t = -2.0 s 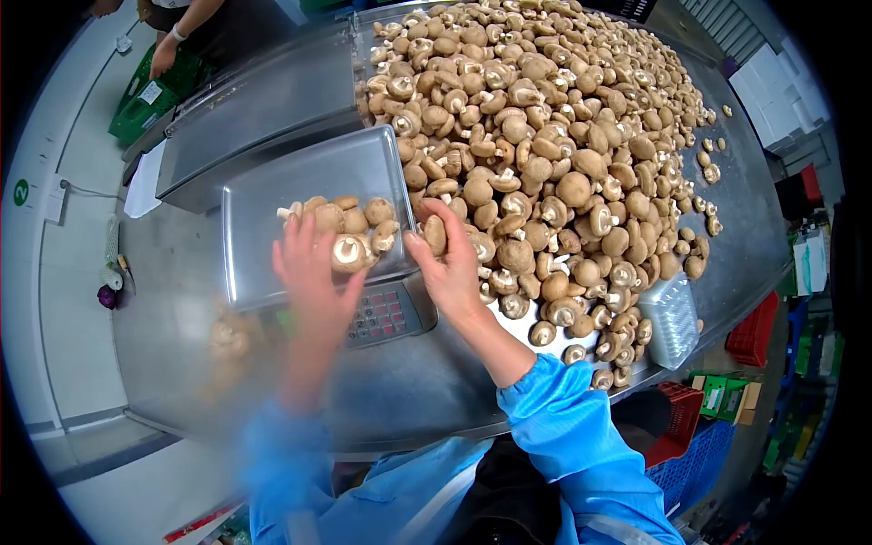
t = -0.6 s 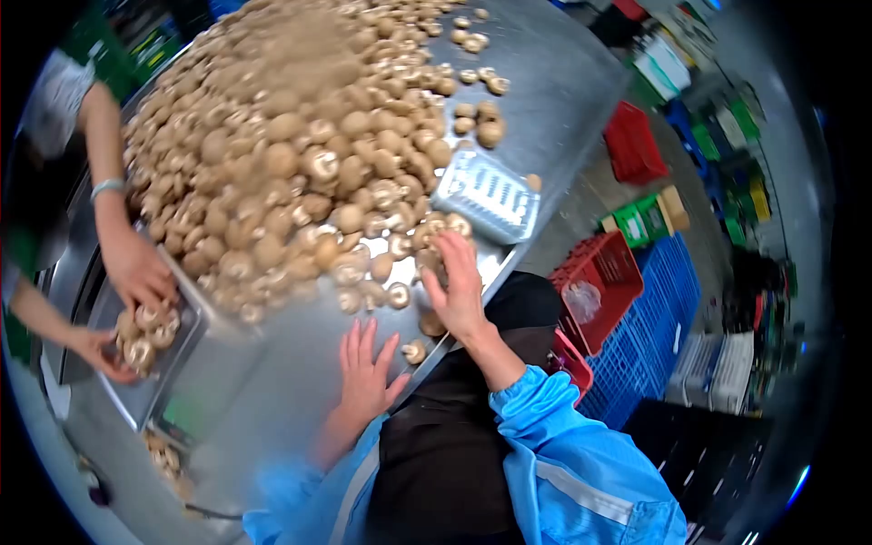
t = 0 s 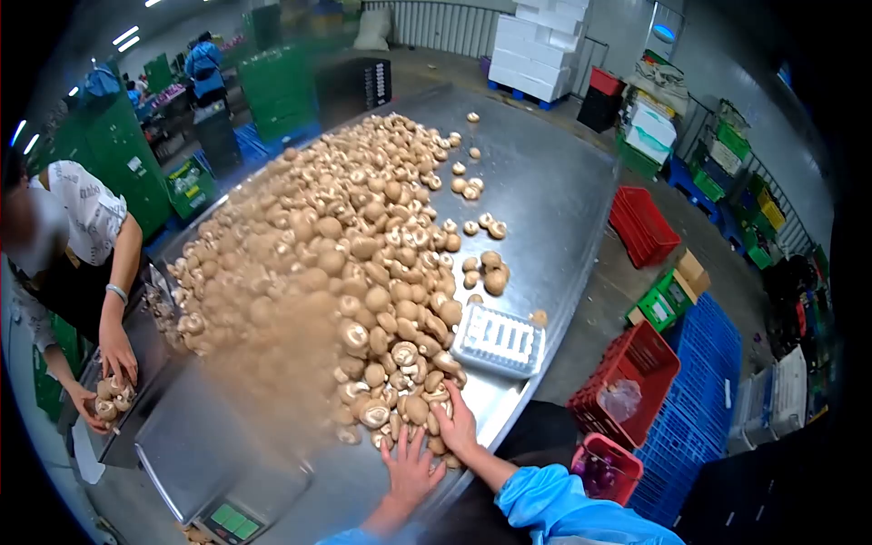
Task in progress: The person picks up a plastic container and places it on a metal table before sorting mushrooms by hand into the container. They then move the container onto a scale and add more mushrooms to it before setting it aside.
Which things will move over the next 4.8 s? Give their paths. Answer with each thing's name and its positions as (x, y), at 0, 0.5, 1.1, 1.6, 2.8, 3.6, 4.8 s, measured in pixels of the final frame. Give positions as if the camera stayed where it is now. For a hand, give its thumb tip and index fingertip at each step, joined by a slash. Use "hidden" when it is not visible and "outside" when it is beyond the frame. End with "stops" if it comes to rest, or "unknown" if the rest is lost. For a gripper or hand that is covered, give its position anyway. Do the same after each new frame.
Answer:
clear plastic container: hidden hidden (500, 339) (504, 341) (396, 513) (371, 418) (201, 454)
small brown mushroom: hidden hidden hidden (339, 477) (339, 477) (365, 437) (220, 481)
left hand: (439, 463)/(430, 449) (444, 474)/(442, 451) (452, 473)/(461, 456) (447, 473)/(453, 458) (362, 541)/(362, 532) (340, 429)/(340, 420) (200, 482)/(193, 470)
right hand: (434, 404)/(448, 380) (403, 371)/(418, 326) (514, 371)/(527, 322) (520, 374)/(533, 335) (435, 513)/(427, 493) (413, 405)/(407, 396) (237, 441)/(232, 428)

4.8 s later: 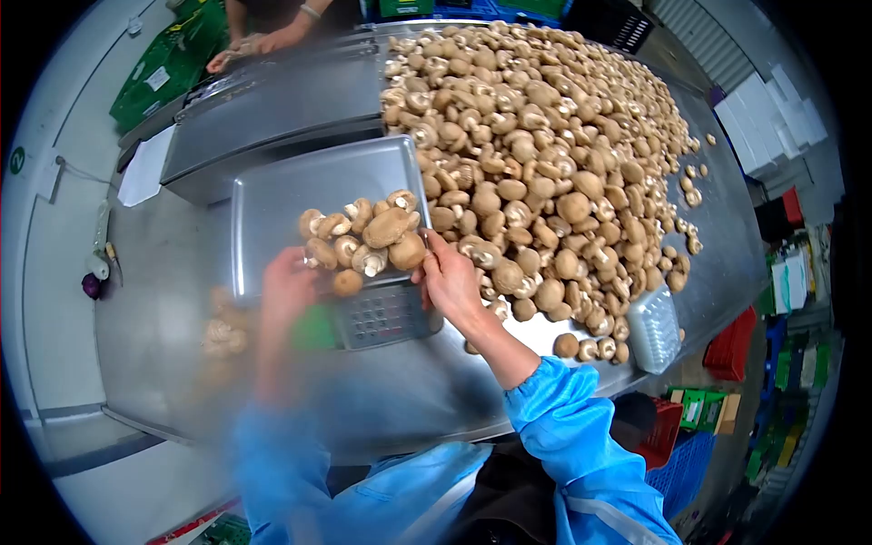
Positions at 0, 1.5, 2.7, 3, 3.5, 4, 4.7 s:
clear plastic container: hidden hidden (678, 331) (667, 323) (682, 328) (557, 434) (534, 330)
small brown mushroom: (347, 282) (289, 307) (519, 348) hidden hidden hidden hidden
left hand: (316, 270)/(315, 251) (290, 315)/(286, 302) (524, 353)/(532, 330) (512, 361)/(519, 334) (525, 371)/(519, 341) (512, 392)/(513, 388) (487, 323)/(488, 314)
right hand: (429, 254)/(423, 234) (479, 355)/(480, 334) (594, 353)/(620, 328) (647, 350)/(679, 326) (643, 356)/(676, 333) (575, 422)/(534, 422) (559, 345)/(553, 329)

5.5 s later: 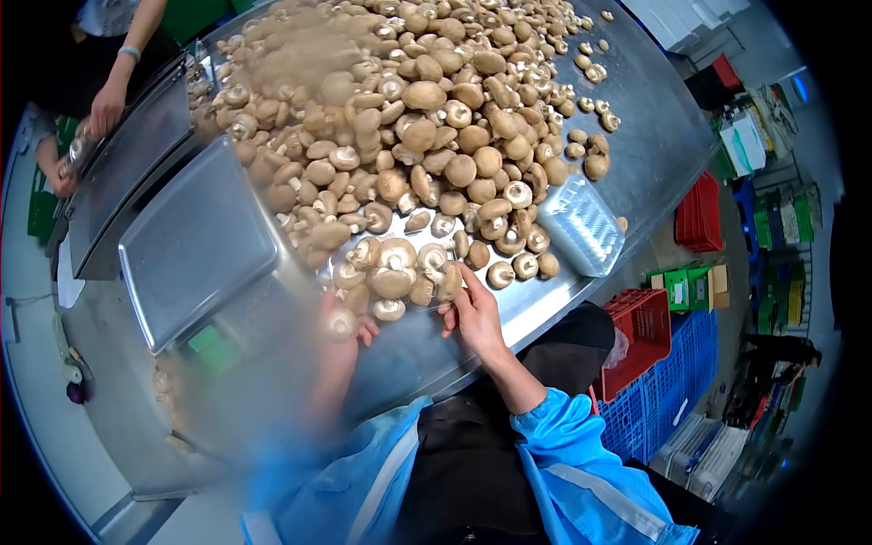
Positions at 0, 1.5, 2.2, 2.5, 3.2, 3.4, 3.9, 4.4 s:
clear plastic container: (395, 277) (195, 261) stops
brown mushroom with white stem: hidden (313, 348) (284, 398) (284, 398) (321, 391) (336, 345) (418, 303) (414, 300)
small pale mushroom: hidden hidden (270, 362) (270, 362) (300, 360) (329, 322) (433, 276) (433, 276)
left hand: (360, 316)/(348, 282) (309, 350)/(300, 327) (231, 249)/(208, 215) (243, 246)/(207, 211) (332, 386)/(292, 356) (357, 346)/(323, 310) (419, 316)/(396, 266) (413, 311)/(403, 273)
right hand: (454, 289)/(449, 264) (374, 276)/(359, 257) (349, 331)/(335, 310) (386, 322)/(373, 311) (558, 273)/(563, 249) (538, 269)/(542, 247) (521, 263)/(549, 222) (585, 261)/(604, 201)

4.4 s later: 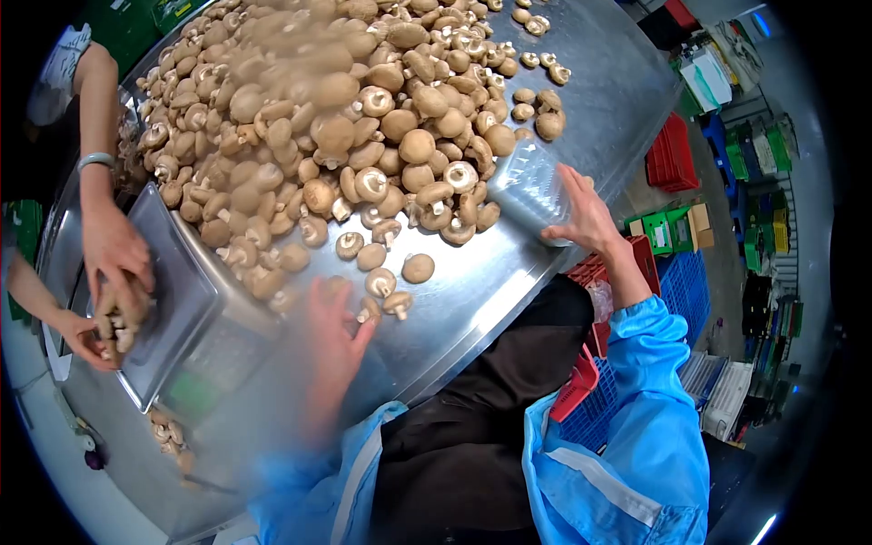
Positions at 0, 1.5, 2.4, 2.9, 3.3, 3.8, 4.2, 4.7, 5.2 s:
clear plastic container: (533, 189) (389, 373) (371, 238) (282, 272) (186, 271) (150, 316) stops
large brown mushroom: hidden hidden hidden hidden hidden hidden (250, 285) (230, 348) (135, 334)
brown mushroom: hidden hidden hidden hidden hidden hidden hidden (292, 253) (144, 327)
left hand: (368, 323)/(349, 287) (343, 377)/(350, 379) (330, 270)/(329, 260) (257, 329)/(242, 303) (166, 322)/(158, 306) (141, 350)/(131, 339) (273, 319)/(268, 294) (215, 364)/(204, 329) (129, 343)/(124, 327)
right hand: (549, 235)/(561, 165) (436, 378)/(427, 355) (423, 241)/(419, 224) (345, 273)/(339, 247) (230, 264)/(231, 229) (218, 283)/(216, 247) (340, 236)/(318, 213) (293, 262)/(284, 238) (159, 340)/(129, 313)

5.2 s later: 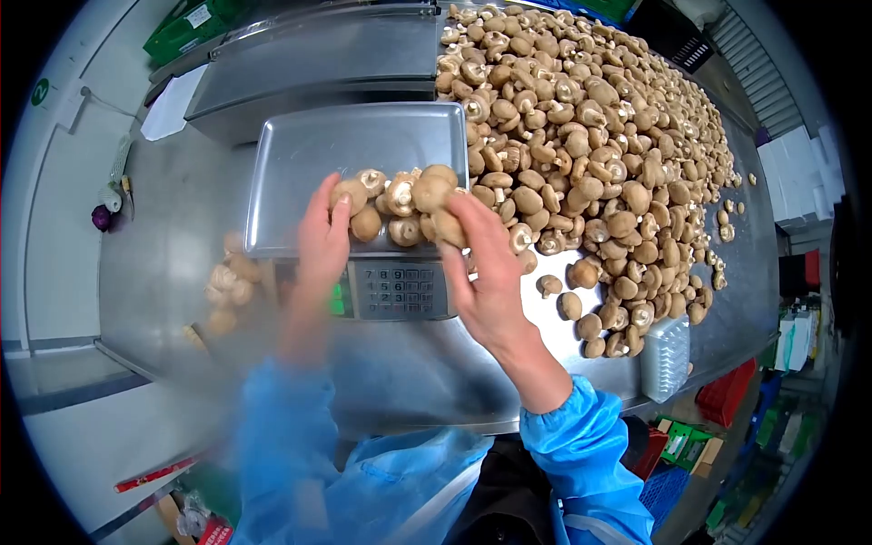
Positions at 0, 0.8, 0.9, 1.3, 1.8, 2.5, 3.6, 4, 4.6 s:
clear plastic container: hidden hidden hidden (664, 357) (665, 350) (558, 401) (611, 312) (599, 320) (516, 260)
left hand: (336, 197)/(334, 177) (240, 230)/(254, 212) (234, 236)/(248, 218) (291, 242)/(305, 221) (509, 327)/(516, 319) (565, 376)/(568, 365) (591, 296)/(594, 291) (578, 310)/(579, 305) (470, 275)/(464, 246)
right hand: (447, 247)/(452, 200) (600, 294)/(600, 281) (652, 318)/(658, 305) (673, 378)/(689, 365) (655, 390)/(692, 358) (603, 415)/(601, 396) (637, 326)/(635, 321) (641, 348)/(636, 333) (584, 291)/(575, 272)

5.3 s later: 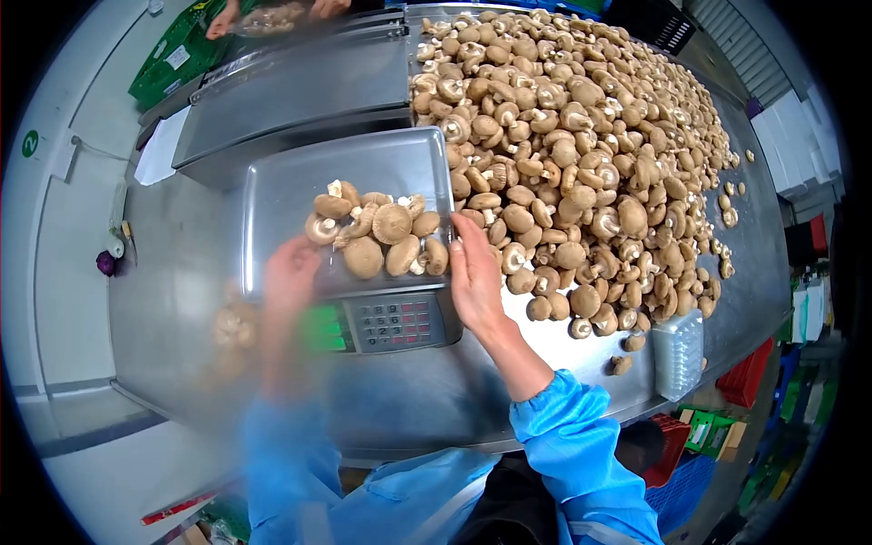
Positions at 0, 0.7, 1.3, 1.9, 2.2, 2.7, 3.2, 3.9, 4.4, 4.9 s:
clear plastic container: hidden hidden hidden hidden (688, 361) (687, 349) (689, 351) (695, 361) (558, 413) (571, 377)
round brown mushroom: hidden (349, 209) (303, 210) (538, 403) (539, 383) hidden hidden hidden hidden hidden
left hand: (310, 255)/(305, 240) (358, 214)/(356, 181) (295, 209)/(304, 189) (547, 408)/(550, 398) (550, 384)/(550, 369) (511, 354)/(501, 325) (518, 356)/(512, 329) (525, 382)/(525, 351) (539, 389)/(541, 382) (535, 389)/(537, 369)
right hand: (459, 244)/(457, 217) (395, 256)/(410, 202) (436, 256)/(453, 205) (627, 367)/(644, 352) (587, 358)/(603, 338) (678, 368)/(709, 350) (673, 382)/(708, 354) (669, 392)/(702, 369) (586, 428)/(565, 408) (601, 396)/(602, 379)

